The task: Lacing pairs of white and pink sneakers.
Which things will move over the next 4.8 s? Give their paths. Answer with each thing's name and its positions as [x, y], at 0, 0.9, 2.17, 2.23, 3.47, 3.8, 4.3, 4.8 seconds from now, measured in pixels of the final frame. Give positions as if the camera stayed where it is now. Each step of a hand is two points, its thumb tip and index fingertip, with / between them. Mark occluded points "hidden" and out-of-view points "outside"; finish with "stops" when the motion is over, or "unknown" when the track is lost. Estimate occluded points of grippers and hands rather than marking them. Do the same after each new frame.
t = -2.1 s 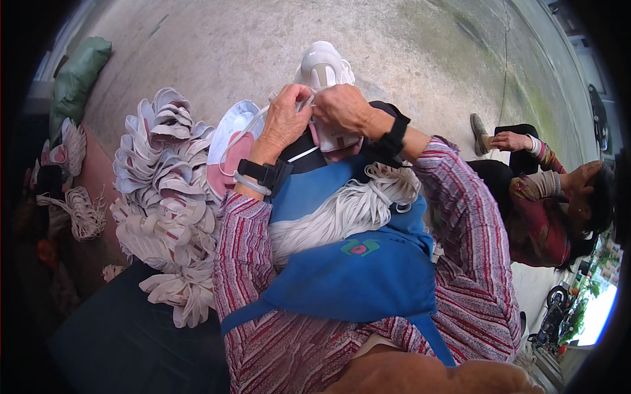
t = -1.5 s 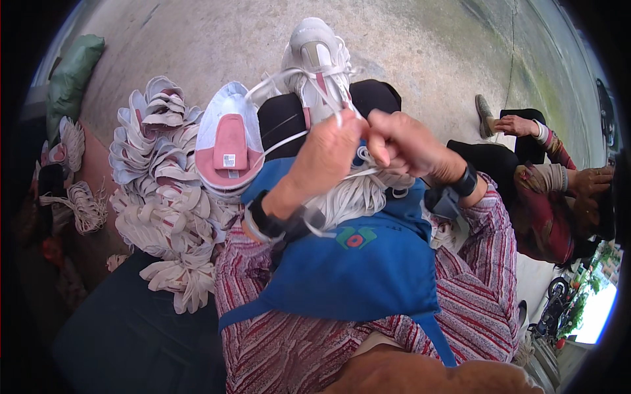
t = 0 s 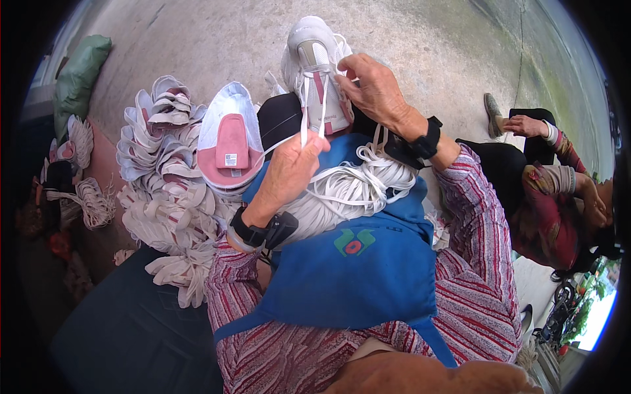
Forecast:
white and pink sneaker upper: [319, 77] [321, 80] [310, 79] [311, 80] [306, 80] [308, 83] [311, 77] [320, 78]
white shoelace: [315, 113] [308, 135] [319, 111] [323, 115] [323, 125] [330, 129] [316, 130] [324, 32]
left hand: [321, 139]/[327, 149] [318, 181]/[309, 192] [285, 70]/[286, 67] [288, 71]/[287, 67] [295, 79]/[293, 76] [295, 76]/[297, 76] [306, 75]/[325, 98] [181, 36]/[193, 20]
right hand: [341, 73]/[345, 67] [346, 75]/[345, 63] [335, 121]/[337, 114] [337, 127]/[337, 119] [339, 127]/[335, 129] [346, 127]/[348, 133] [324, 210]/[335, 196] [497, 76]/[439, 73]

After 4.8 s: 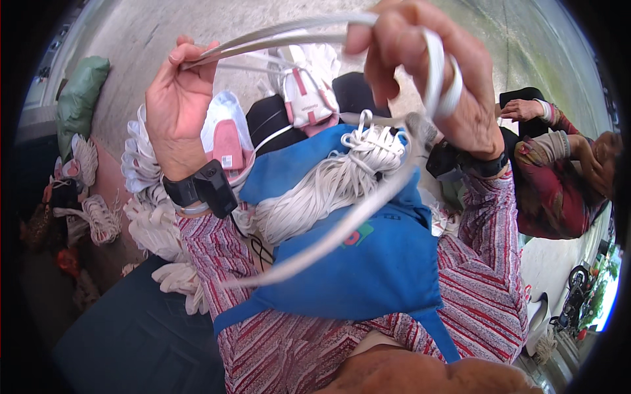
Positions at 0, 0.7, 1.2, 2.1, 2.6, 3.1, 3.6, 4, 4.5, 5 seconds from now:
white and pink sneaker upper: [302, 81] [319, 86] [331, 126] [314, 120] [333, 181] [290, 90] [299, 77] stops
white shoelace: [286, 34] outside hidden hidden hidden [365, 118] [291, 84] [292, 99] [297, 88] [301, 77]
left hand: [173, 53]/[182, 38] [233, 40]/[253, 29] unknown

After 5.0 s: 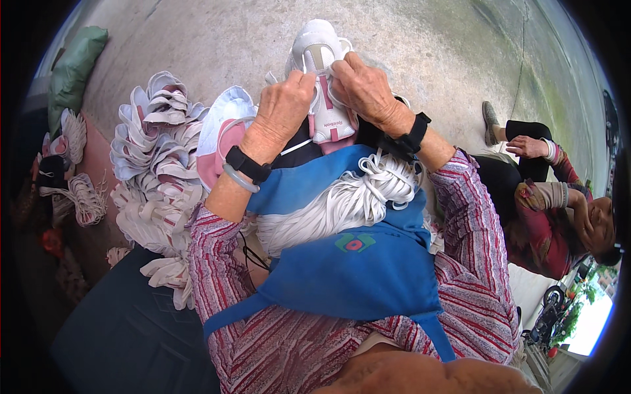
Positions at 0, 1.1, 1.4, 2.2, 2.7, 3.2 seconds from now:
white shoelace: [323, 79] [333, 76] [334, 81] [306, 93] [324, 142] [333, 90]
left hand: [310, 85]/[309, 79] [312, 85]/[313, 81] [312, 79]/[315, 74] [315, 131]/[306, 131] [300, 134]/[298, 125] [323, 91]/[333, 93]
right hand: [338, 78]/[338, 69] [342, 74]/[337, 72] [333, 71]/[331, 69] [339, 101]/[341, 86] [354, 87]/[353, 85] [344, 95]/[332, 85]

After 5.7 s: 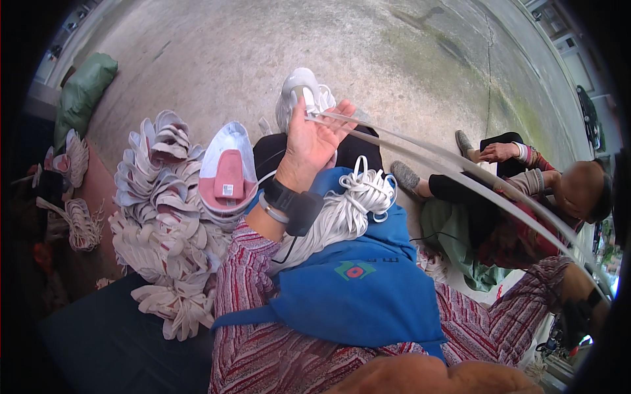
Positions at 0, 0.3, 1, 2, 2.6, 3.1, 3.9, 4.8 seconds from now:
white and pink sneaker upper: [305, 110] [305, 115] [318, 110] [309, 125] [303, 127] stops
white shoelace: [414, 148] [371, 212] [341, 150] [297, 127] [302, 122] [303, 124] [298, 124] [298, 125]
left hand: [299, 100]/[332, 103] [288, 136]/[294, 128] [356, 176]/[357, 196] [86, 301]/[85, 292] [267, 130]/[268, 126] [277, 128]/[274, 126] [277, 132]/[276, 130] [274, 127]/[273, 129]

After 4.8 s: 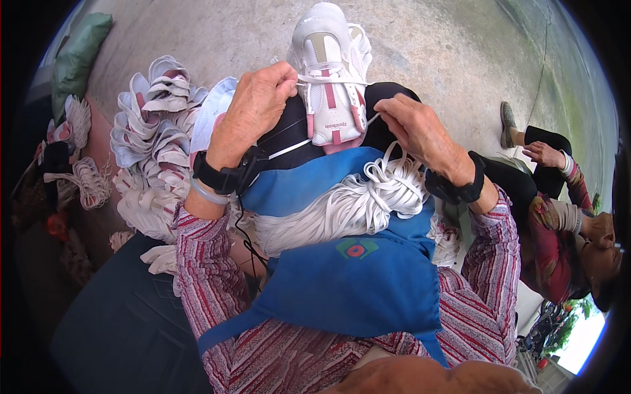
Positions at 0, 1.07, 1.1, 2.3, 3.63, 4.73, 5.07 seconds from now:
white shoelace: [325, 79] [328, 79] [329, 78] [326, 75] [274, 90] [389, 127] [334, 160]
left hand: [292, 80]/[291, 81] [299, 76]/[296, 77] [299, 76]/[296, 77] [303, 94]/[300, 73] [337, 129]/[331, 125] [405, 235]/[400, 231] [329, 99]/[350, 107]
right hand: [386, 119]/[384, 112] [368, 81]/[368, 78] [366, 78]/[366, 75] [352, 94]/[360, 76] [341, 112]/[332, 109] [381, 144]/[368, 156] [350, 191]/[351, 182]

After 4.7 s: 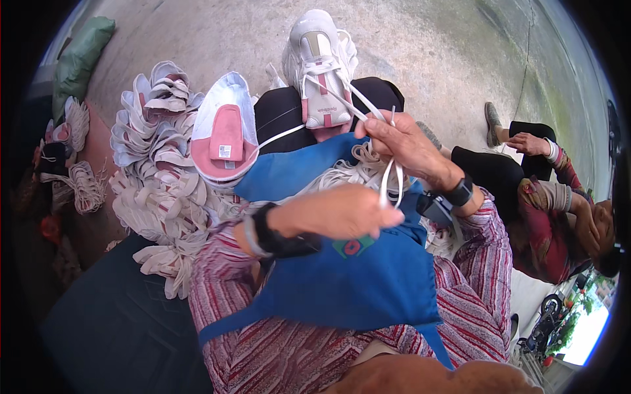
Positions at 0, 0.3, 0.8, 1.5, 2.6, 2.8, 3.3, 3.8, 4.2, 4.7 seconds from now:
white shoelace: [367, 110] [319, 147] [309, 104] [324, 121] [331, 96] [333, 96] [328, 95] [339, 94] [329, 101] [334, 117]
left hand: [391, 209]/[386, 211] [313, 92]/[332, 99] [306, 109]/[308, 111] [354, 143]/[338, 156] [313, 65]/[305, 63] [327, 66]/[319, 63] [306, 74]/[301, 70] [301, 89]/[296, 87] [325, 91]/[314, 98] [371, 149]/[367, 154]
right hand: [361, 126]/[350, 140] [335, 175]/[336, 168] [336, 99]/[318, 74] [353, 94]/[350, 74] [334, 102]/[329, 107] [330, 103]/[326, 108] [331, 102]/[331, 108] [345, 106]/[343, 118] [321, 141]/[321, 134] [333, 102]/[320, 113]

